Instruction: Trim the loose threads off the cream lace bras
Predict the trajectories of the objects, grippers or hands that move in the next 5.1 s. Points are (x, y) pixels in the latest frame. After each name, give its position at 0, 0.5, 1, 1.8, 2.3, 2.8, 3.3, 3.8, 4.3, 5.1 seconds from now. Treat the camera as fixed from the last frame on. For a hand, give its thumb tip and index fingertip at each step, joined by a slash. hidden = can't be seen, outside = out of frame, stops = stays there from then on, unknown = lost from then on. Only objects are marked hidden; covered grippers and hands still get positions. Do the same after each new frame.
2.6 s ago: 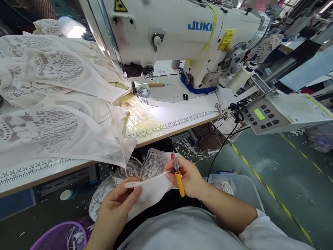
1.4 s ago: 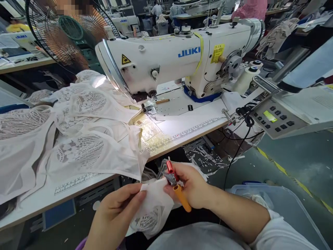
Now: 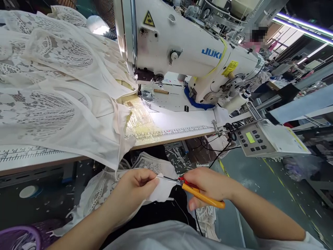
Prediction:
scissors with red and orange handles: (186, 185) (186, 184) (193, 174) (189, 178) (190, 178) (190, 180) (191, 169) (178, 172) (178, 176) (175, 182)
cream lace bra: (130, 194) (130, 195) (139, 194) (138, 197) (138, 196) (140, 197) (142, 196) (143, 196) (140, 199) (138, 199)
left hand: (163, 180)/(159, 193) (163, 180)/(159, 191) (161, 177)/(157, 181) (166, 174)/(165, 185) (167, 176)/(163, 186) (169, 177)/(165, 188) (163, 181)/(165, 174) (156, 174)/(152, 169) (165, 180)/(161, 177) (158, 180)/(157, 166)
right hand: (185, 213)/(194, 193) (181, 210)/(196, 192) (190, 194)/(190, 179) (189, 201)/(195, 176) (186, 203)/(197, 180) (186, 201)/(198, 185) (182, 187)/(190, 178) (164, 179)/(165, 173) (170, 180)/(175, 180) (164, 185)/(164, 182)

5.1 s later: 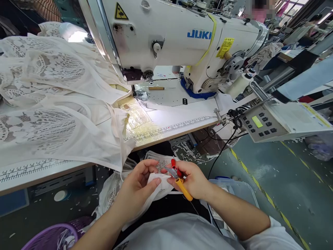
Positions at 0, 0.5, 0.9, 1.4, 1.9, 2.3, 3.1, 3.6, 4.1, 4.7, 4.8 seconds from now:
scissors with red and orange handles: (178, 178) (181, 179) (183, 176) (182, 174) (183, 177) (189, 176) (188, 179) (191, 169) (182, 173) (183, 177) (184, 176)
cream lace bra: (143, 198) (142, 201) (142, 200) (146, 194) (149, 193) (150, 194) (152, 194) (153, 192) stops
left hand: (161, 178)/(158, 165) (157, 178)/(159, 178) (158, 179)/(160, 181) (158, 174)/(155, 174) (158, 179)/(158, 180) (159, 179)/(157, 176) (158, 177)/(153, 170) (159, 176)/(154, 168) (155, 178)/(155, 179) (152, 179)/(153, 181) (152, 179)/(153, 182)
right hand: (167, 182)/(168, 179) (175, 184)/(176, 181) (174, 181)/(177, 178) (175, 180)/(179, 176) (175, 192)/(186, 180) (184, 196)/(196, 180) (185, 196)/(198, 181) (181, 190)/(190, 173) (168, 180)/(174, 175) (170, 180)/(177, 179) (171, 178)/(178, 177)

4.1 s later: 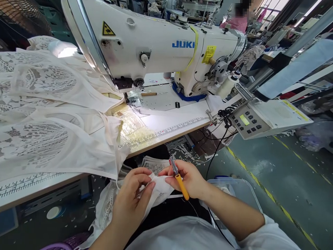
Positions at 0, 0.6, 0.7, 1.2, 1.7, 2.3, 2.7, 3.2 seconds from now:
scissors with red and orange handles: (177, 176) (178, 180) (179, 179) (181, 180) (176, 183) (187, 178) (196, 171) (191, 174)
cream lace bra: (150, 196) (151, 196) (151, 196) (152, 195) (152, 197) (129, 206) (126, 210) (126, 207)
left hand: (151, 183)/(151, 184) (148, 184)/(148, 187) (149, 185)/(149, 187) (151, 185)/(149, 187) (149, 185)/(149, 175) (158, 187)/(165, 176) (154, 187)/(157, 187) (155, 185)/(153, 192)
right hand: (164, 184)/(170, 178) (166, 184)/(173, 182) (167, 182)/(174, 181) (171, 179)/(176, 180) (174, 184)/(175, 184) (177, 181)/(181, 181) (182, 175)/(186, 176) (180, 176)/(177, 168)

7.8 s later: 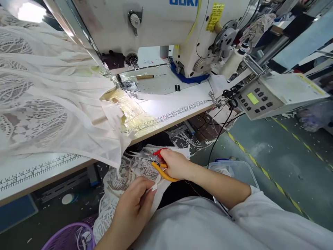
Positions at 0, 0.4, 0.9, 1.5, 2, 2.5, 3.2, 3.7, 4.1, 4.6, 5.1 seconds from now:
scissors with red and orange handles: (157, 163) (173, 171) (177, 173) (184, 168) (173, 177) (171, 177) (167, 158) (172, 156) (183, 156) (185, 162) (185, 165)
cream lace bra: (148, 198) (140, 199) (142, 198) (146, 198) (150, 209) (142, 204) (137, 203) (145, 197) hidden hidden hidden
left hand: (153, 187)/(157, 191) (143, 179)/(144, 185) (139, 175)/(139, 174) (137, 179)/(136, 182) (156, 181)/(155, 191) (146, 174)/(147, 179) (138, 169)/(135, 167) (145, 164)/(142, 163) (151, 167)/(149, 170) (153, 164)/(154, 175) (152, 165)/(151, 177)
right hand: (161, 173)/(161, 164) (166, 189)/(171, 173) (165, 184)/(169, 176) (169, 175)/(173, 175) (162, 185)/(170, 180) (157, 186)/(162, 175) (152, 169)/(156, 162) (161, 168)/(165, 159) (183, 182)/(190, 163) (187, 189)/(198, 166) (182, 187)/(196, 170)

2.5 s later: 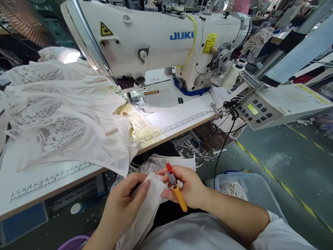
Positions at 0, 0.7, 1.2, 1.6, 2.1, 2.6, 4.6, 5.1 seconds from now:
scissors with red and orange handles: (174, 186) (170, 168) (175, 165) (186, 165) (188, 172) (188, 175) (184, 148) (129, 145)
cream lace bra: (146, 208) (148, 195) (154, 191) (162, 188) (168, 188) (167, 187) (140, 178) (140, 178)
cream lace bra: (70, 140) (70, 140) (70, 140) (70, 140) (70, 140) (70, 140) (70, 140) (62, 156)
left hand: (151, 182)/(151, 187) (144, 177)/(141, 176) (150, 173)/(147, 171) (155, 175)/(154, 178) (157, 173)/(158, 183) (156, 173)/(155, 185) (57, 169)/(67, 158) unknown
right hand: (161, 195)/(166, 184) (156, 177)/(160, 171) (164, 177)/(169, 169) (186, 191)/(192, 173) (190, 199)/(201, 176) (185, 197)/(199, 180) (173, 152)/(179, 150) (123, 155)/(131, 151)

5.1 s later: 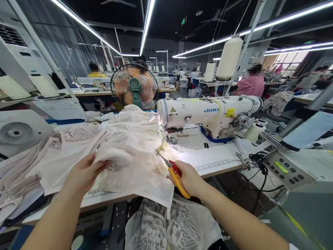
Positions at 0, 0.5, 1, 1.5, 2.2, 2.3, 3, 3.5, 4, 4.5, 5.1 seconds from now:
scissors with red and orange handles: (174, 173) (213, 246) (206, 228) (191, 223) (191, 210) (195, 213) (202, 228) (214, 219) (211, 219) (214, 208) (207, 216)
cream lace bra: (133, 170) outside outside outside (178, 249) (182, 246) (188, 243) (191, 231) (188, 226) (192, 228) (183, 231)
right hand: (168, 180)/(175, 178) outside outside/(212, 238) (193, 248)/(201, 228) (187, 226)/(191, 225) (188, 233)/(192, 229) (201, 230)/(208, 229) (205, 222)/(209, 220) (206, 226)/(209, 219) (203, 215)/(205, 216) (196, 224)/(195, 218)

